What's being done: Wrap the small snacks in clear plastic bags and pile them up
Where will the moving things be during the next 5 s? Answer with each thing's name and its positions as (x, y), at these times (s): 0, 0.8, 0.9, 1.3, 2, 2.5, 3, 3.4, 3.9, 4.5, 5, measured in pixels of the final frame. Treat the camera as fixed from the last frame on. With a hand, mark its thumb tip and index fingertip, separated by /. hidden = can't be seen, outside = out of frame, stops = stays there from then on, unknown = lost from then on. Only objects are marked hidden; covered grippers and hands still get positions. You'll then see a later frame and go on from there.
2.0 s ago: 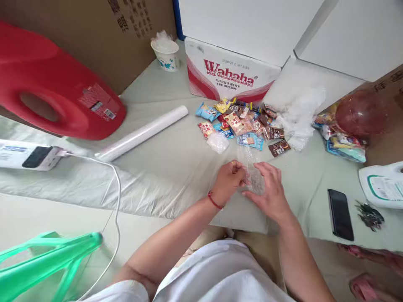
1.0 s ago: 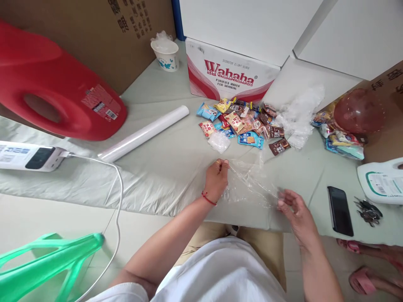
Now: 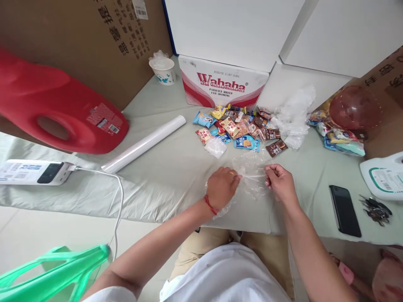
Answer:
clear plastic wrap sheet: (247, 178) (248, 184) (246, 184) (243, 185) (202, 187) (194, 187) (236, 203) (250, 192) (238, 183) stops
pink snack packet: (244, 127) (244, 127) (244, 127) (244, 127) (244, 127) (244, 127) (244, 127) (244, 127) (242, 125) (275, 156) (238, 170)
left hand: (241, 177)/(238, 179) (223, 159)/(221, 169) (220, 161)/(218, 169) (204, 171)/(202, 177) (164, 165)/(155, 147) (177, 172)/(184, 168) (211, 199)/(212, 200) (240, 175)/(235, 165) (242, 167)/(242, 159) (237, 165)/(240, 156) (227, 157)/(237, 151)
right hand: (263, 166)/(265, 170) (274, 169)/(275, 172) (274, 169)/(276, 173) (267, 162)/(269, 163) (265, 185)/(261, 185) (241, 189)/(229, 181) (273, 170)/(265, 173) (293, 151)/(283, 150) (244, 134)/(235, 123) (288, 150)/(285, 153) (266, 155)/(267, 163)

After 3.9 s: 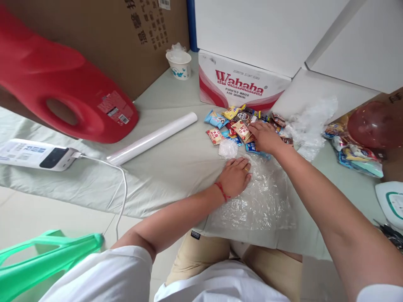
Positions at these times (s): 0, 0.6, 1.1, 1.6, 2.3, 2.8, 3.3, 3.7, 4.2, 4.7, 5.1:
pink snack packet: (255, 130) (292, 169) (252, 180) (252, 180) (252, 180) (252, 180) (252, 180) (244, 184) hidden hidden hidden
pink snack packet: hidden hidden (253, 125) (253, 125) (251, 126) (279, 116) (260, 178) (248, 175) (247, 180) (250, 182) (259, 184)
blue biscuit packet: (254, 148) (254, 148) (254, 148) (269, 164) (278, 144) (282, 135) stops
left hand: (251, 174)/(251, 165) (245, 171)/(249, 163) (236, 163)/(247, 156) (249, 176)/(251, 171) (250, 176)/(253, 168) (250, 176)/(254, 166) (239, 157)/(247, 155) (242, 163)/(246, 162) (247, 163)/(250, 161) (251, 177)/(255, 170) (252, 186)/(258, 182)
right hand: (256, 139)/(247, 127) (305, 163)/(299, 166) (279, 166)/(278, 173) (269, 161)/(274, 163) (252, 134)/(248, 120) (282, 120)/(280, 116) (260, 172)/(253, 170) (246, 184)/(247, 169) (246, 194)/(248, 170) (251, 196)/(254, 173) (268, 162)/(268, 157)

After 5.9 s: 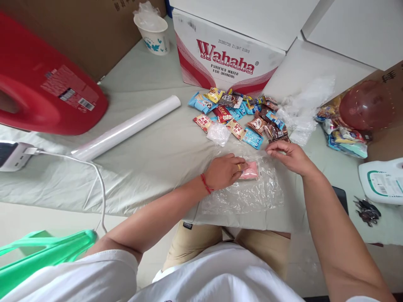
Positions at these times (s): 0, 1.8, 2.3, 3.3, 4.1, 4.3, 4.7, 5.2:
clear plastic wrap sheet: (246, 185) (243, 193) (240, 188) (251, 186) (246, 175) (242, 170) stops
pink snack packet: (249, 171) (244, 172) (245, 170) (247, 172) (246, 169) (241, 166) stops
left hand: (242, 171)/(249, 168) (230, 179)/(251, 168) (197, 174)/(209, 179) (239, 184)/(248, 176) (238, 179)/(233, 181) (224, 161)/(229, 165) (220, 164)/(216, 170) (220, 156)/(218, 160)
right hand: (267, 152)/(266, 154) (248, 185)/(238, 177) (256, 187)/(237, 179) (289, 173)/(287, 172) (256, 164)/(251, 164) (248, 158)/(244, 159) (248, 159)/(244, 162) (251, 161)/(250, 162)

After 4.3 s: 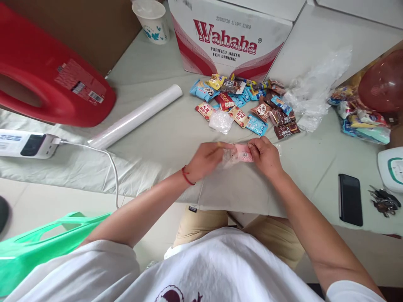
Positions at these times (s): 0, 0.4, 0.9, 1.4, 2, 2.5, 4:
clear plastic wrap sheet: (241, 154) (241, 153) (242, 154) (239, 153) (248, 155) (253, 153) (254, 160)
left hand: (224, 147)/(230, 152) (221, 151)/(218, 157) (221, 144)/(220, 148) (221, 147)/(218, 148) (238, 149)/(245, 153) (239, 152)/(233, 143) (242, 147)/(234, 148)
right hand: (250, 145)/(246, 147) (250, 146)/(247, 149) (253, 148)/(252, 149) (246, 158)/(238, 152) (246, 159)/(240, 151) (261, 157)/(270, 134) (257, 161)/(253, 155)

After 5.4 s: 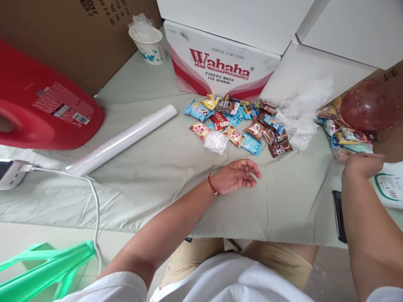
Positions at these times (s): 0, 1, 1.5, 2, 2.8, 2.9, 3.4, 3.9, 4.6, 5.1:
clear plastic wrap sheet: hidden (264, 148) (253, 156) (251, 165) (254, 160) (254, 160) (249, 160) (255, 164) (260, 172) (265, 179)
left hand: (255, 175)/(255, 171) (249, 155)/(249, 151) (245, 152)/(239, 154) (248, 158)/(238, 158) (242, 150)/(232, 157) (241, 150)/(232, 157) (244, 163)/(241, 163) (245, 157)/(238, 157) (242, 150)/(231, 152) (241, 148)/(230, 151)

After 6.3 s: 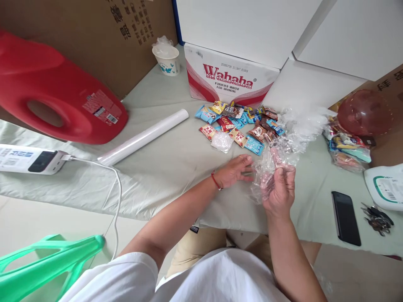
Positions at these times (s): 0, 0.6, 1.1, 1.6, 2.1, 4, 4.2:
clear plastic wrap sheet: (272, 168) (260, 168) (263, 165) (266, 187) (263, 183) (270, 195) (266, 193)
left hand: (254, 159)/(254, 159) (248, 150)/(244, 156) (239, 145)/(241, 153) (248, 153)/(240, 158) (255, 152)/(250, 157) (257, 195)/(261, 191) (243, 175)/(243, 168)
right hand: (278, 168)/(276, 164) (288, 169)/(286, 172) (283, 178)/(282, 178) (285, 221)/(283, 219) (283, 190)/(286, 184) (217, 221)/(209, 210) (219, 224)/(214, 223)

